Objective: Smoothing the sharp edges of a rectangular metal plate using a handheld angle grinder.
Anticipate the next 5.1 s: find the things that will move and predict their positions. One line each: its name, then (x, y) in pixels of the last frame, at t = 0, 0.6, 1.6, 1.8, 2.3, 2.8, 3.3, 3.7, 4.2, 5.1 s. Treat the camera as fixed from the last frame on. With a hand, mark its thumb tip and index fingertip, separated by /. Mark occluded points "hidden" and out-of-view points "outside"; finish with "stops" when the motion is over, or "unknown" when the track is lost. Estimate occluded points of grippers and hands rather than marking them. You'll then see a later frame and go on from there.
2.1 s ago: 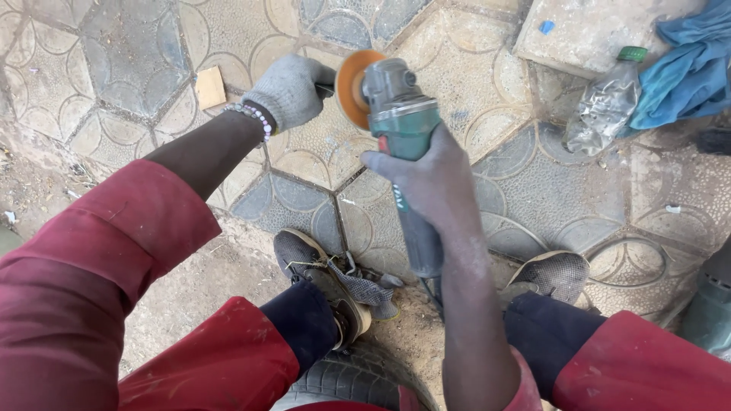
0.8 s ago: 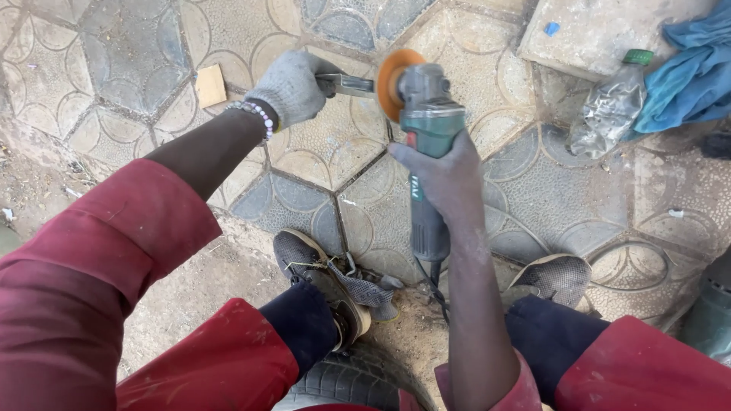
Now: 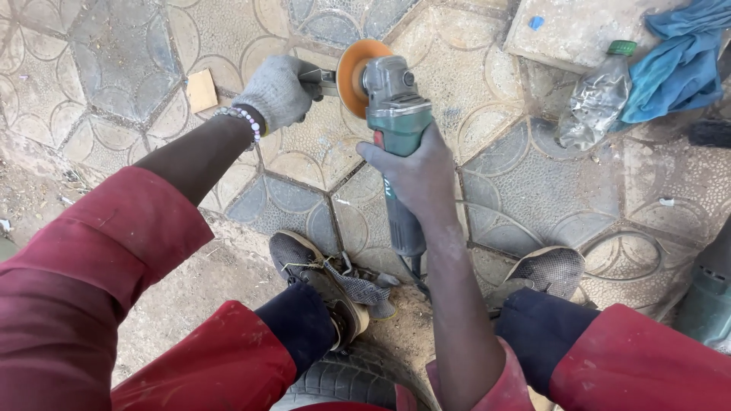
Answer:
teal angle grinder with orange disc: (400, 131) (398, 135) (396, 126) (395, 125) (385, 129) (379, 127) (386, 125) (447, 127) (412, 134) (426, 121)
shiny rectangular metal plate: (329, 78) (314, 75) (326, 82) (324, 84) (311, 83) (305, 86) (310, 85) (368, 88) (339, 82) (354, 84)
left hand: (309, 89)/(324, 97) (306, 89)/(326, 95) (309, 90)/(327, 90) (303, 90)/(327, 92) (293, 98)/(321, 100) (299, 90)/(304, 105) (297, 97)/(321, 95) (305, 89)/(328, 91) (312, 89)/(317, 83) (308, 92)/(317, 99)
right hand: (364, 147)/(392, 129) (355, 160)/(377, 128) (355, 146)/(392, 123) (351, 145)/(389, 123) (346, 145)/(383, 127) (339, 145)/(376, 129) (343, 147)/(379, 126) (412, 132)/(436, 122) (373, 152)/(396, 121) (392, 130)/(426, 114)

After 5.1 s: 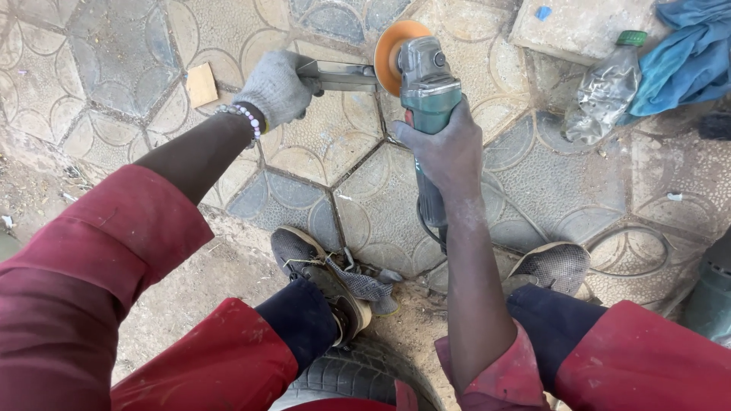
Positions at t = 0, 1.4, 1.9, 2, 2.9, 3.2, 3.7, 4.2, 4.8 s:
teal angle grinder with orange disc: (432, 116) (404, 142) (372, 154) (387, 149) (445, 137) (439, 139) (452, 144) (401, 152) (386, 156)
shiny rectangular metal plate: (359, 78) (334, 83) (308, 81) (326, 86) (339, 81) (332, 75) (332, 77) (325, 83) (323, 87)
left hand: (311, 86)/(321, 94) (291, 85)/(325, 74) (275, 105)/(315, 73) (277, 98)/(322, 77) (302, 76)/(322, 67) (288, 71)/(318, 63) (276, 72)/(319, 58) (292, 80)/(317, 62) (301, 85)/(315, 69)
right hand: (397, 126)/(432, 110) (371, 141)/(383, 135) (336, 154)/(360, 144) (353, 149)/(376, 136) (414, 140)/(436, 135) (409, 142)/(438, 135) (418, 145)/(432, 146) (368, 150)/(385, 147) (354, 156)/(376, 148)

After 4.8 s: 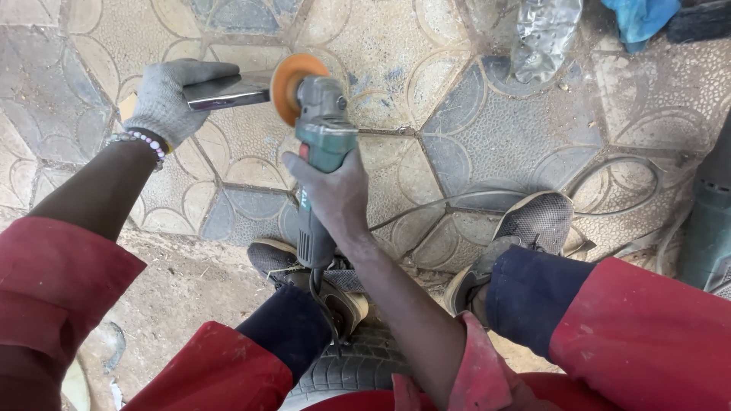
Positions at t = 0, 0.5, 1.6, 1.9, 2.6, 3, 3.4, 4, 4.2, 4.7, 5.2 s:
teal angle grinder with orange disc: (326, 150) (335, 151) (334, 153) (302, 168) (325, 158) (312, 164) (341, 155) (334, 154) (310, 166) (303, 168) (296, 172)
shiny rectangular metal plate: (251, 88) (255, 90) (253, 89) (231, 95) (255, 92) (244, 95) (253, 89) (254, 91) (242, 94) (233, 95) (228, 103)
left hand: (227, 91)/(235, 71) (226, 92)/(236, 75) (197, 108)/(233, 76) (227, 96)/(233, 75) (219, 97)/(234, 77) (225, 107)/(233, 77) (204, 105)/(235, 78) (213, 101)/(235, 78) (223, 98)/(235, 78) (216, 102)/(233, 74) (215, 110)/(234, 75)
right hand: (287, 159)/(315, 143) (298, 158)/(322, 145) (297, 157)/(319, 149) (265, 180)/(297, 166) (289, 169)/(315, 147) (276, 176)/(302, 157) (305, 159)/(328, 147) (297, 159)/(322, 146) (273, 178)/(299, 162) (267, 181)/(291, 161) (260, 187)/(289, 165)

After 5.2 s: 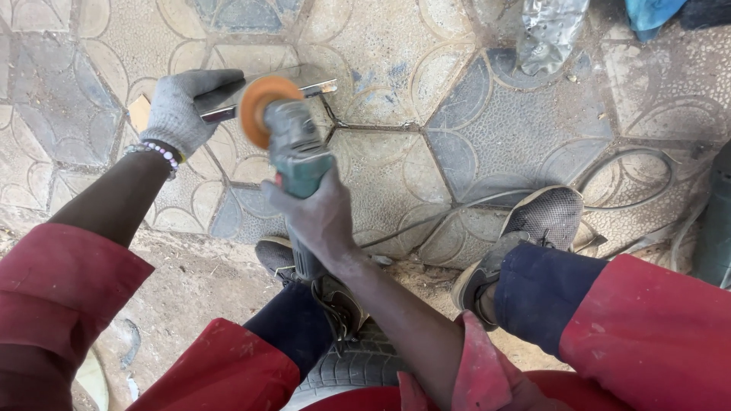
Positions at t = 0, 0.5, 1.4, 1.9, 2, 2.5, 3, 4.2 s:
teal angle grinder with orange disc: (302, 171) (309, 173) (312, 178) (315, 174) (317, 174) (320, 172) (322, 174) (325, 167)
shiny rectangular metal plate: (234, 104) (243, 98) (270, 78) (257, 83) (266, 80) stops
left hand: (222, 111)/(239, 76) (232, 102)/(239, 78) (232, 89)/(241, 62) (229, 82)/(241, 64) (229, 84)/(241, 65) (222, 90)/(240, 65) stops
right hand: (265, 186)/(294, 164) (274, 187)/(304, 173) (277, 192)/(314, 175) (277, 187)/(307, 168) (279, 189)/(310, 173) (279, 186)/(311, 165) (283, 187)/(311, 170) (287, 181)/(314, 162)

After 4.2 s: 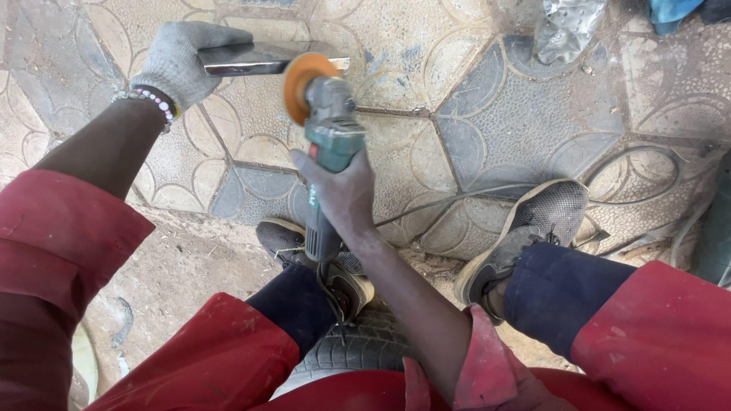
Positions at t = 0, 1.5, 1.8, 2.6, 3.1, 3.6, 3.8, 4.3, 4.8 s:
teal angle grinder with orange disc: (333, 146) (327, 146) (320, 150) (296, 154) (292, 154) (296, 154) (290, 161) (280, 161) (263, 170)
shiny rectangular metal plate: (272, 60) (266, 63) (261, 63) (291, 58) (291, 59) (293, 60) (285, 60) stops
left hand: (227, 68)/(248, 39) (237, 68)/(252, 40) (240, 72)/(250, 45) (238, 76)/(250, 48) (241, 62)/(248, 44) (249, 74)/(253, 46) (247, 79)/(251, 46) (234, 43)/(247, 38) (230, 49)/(251, 42)
right hand: (295, 157)/(322, 140) (290, 153)/(322, 141) (280, 159)/(311, 142) (257, 170)/(292, 153) (249, 172)/(287, 146) (257, 173)/(295, 155) (250, 181)/(290, 164) (238, 183)/(277, 155) (229, 195)/(279, 166)

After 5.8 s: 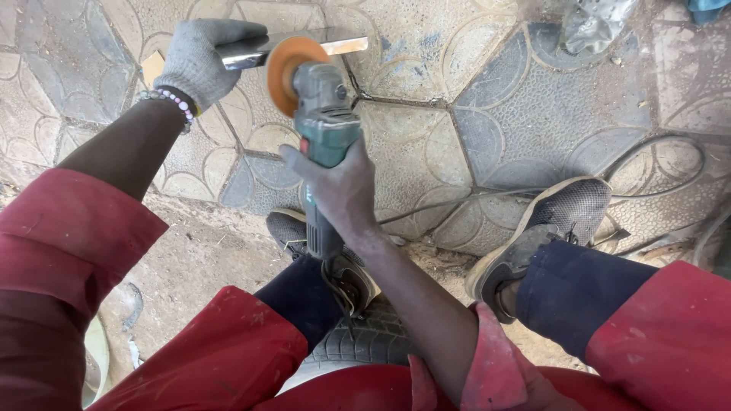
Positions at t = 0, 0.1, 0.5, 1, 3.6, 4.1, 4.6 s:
teal angle grinder with orange disc: (328, 139) (344, 129) (351, 128) (337, 127) (414, 78) (366, 109) (372, 107)
shiny rectangular metal plate: (265, 51) (281, 50) (289, 49) (270, 55) hidden (291, 31) (295, 43)
right hand: (285, 153)/(316, 133) (304, 139)/(330, 121) (310, 133)/(334, 120) (296, 140)/(326, 119) (377, 92)/(413, 66) (322, 128)/(352, 102) (332, 113)/(349, 103)

